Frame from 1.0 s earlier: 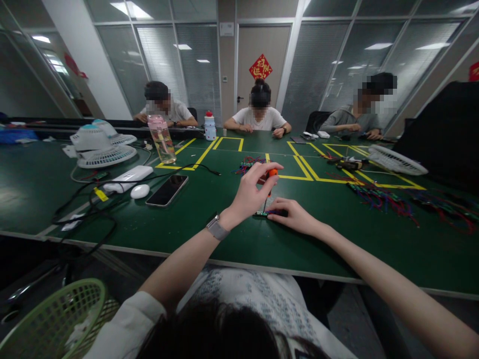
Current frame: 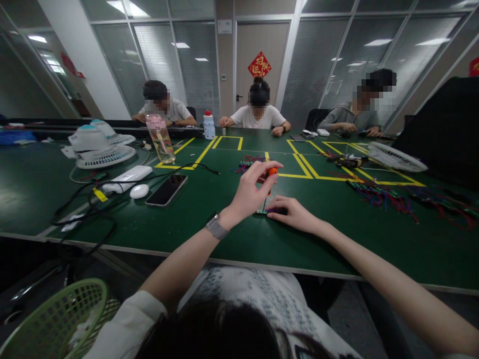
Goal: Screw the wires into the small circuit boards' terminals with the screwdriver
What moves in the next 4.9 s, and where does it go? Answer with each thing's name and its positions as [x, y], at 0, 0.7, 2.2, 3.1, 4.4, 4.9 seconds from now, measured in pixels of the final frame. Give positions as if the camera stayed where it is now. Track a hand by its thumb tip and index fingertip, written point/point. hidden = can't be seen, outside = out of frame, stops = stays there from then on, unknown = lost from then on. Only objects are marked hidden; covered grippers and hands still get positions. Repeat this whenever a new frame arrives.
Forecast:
left hand: [277, 176]/[283, 169] [279, 177]/[284, 171] [279, 176]/[284, 170] [271, 171]/[281, 162] [268, 167]/[276, 158] [266, 166]/[274, 156]

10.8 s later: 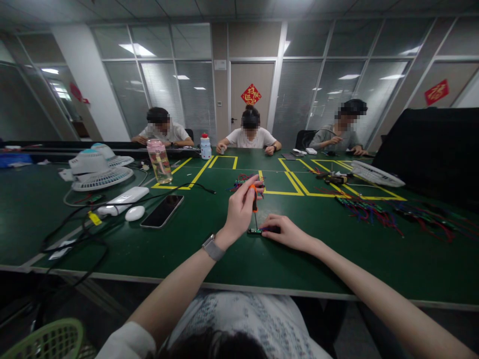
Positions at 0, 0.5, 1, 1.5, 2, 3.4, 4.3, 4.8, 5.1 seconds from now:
left hand: [255, 189]/[260, 177] [256, 190]/[262, 177] [256, 190]/[264, 180] [265, 195]/[265, 188] [260, 193]/[265, 181] [264, 195]/[267, 186] [262, 193]/[265, 185] stops

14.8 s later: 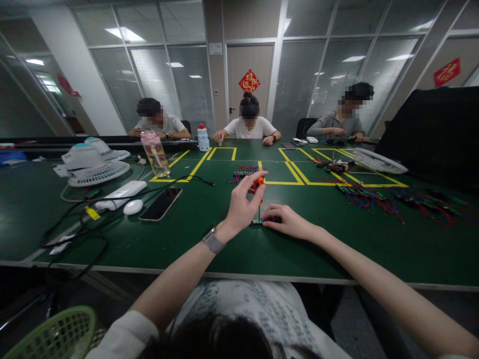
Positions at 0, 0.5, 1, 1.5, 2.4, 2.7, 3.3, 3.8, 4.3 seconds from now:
left hand: [263, 186]/[268, 175] [264, 187]/[268, 174] [264, 187]/[268, 175] [256, 183]/[262, 168] [264, 185]/[265, 178] [257, 182]/[262, 168] [261, 183]/[263, 173] [260, 184]/[261, 172] [261, 184]/[261, 168]

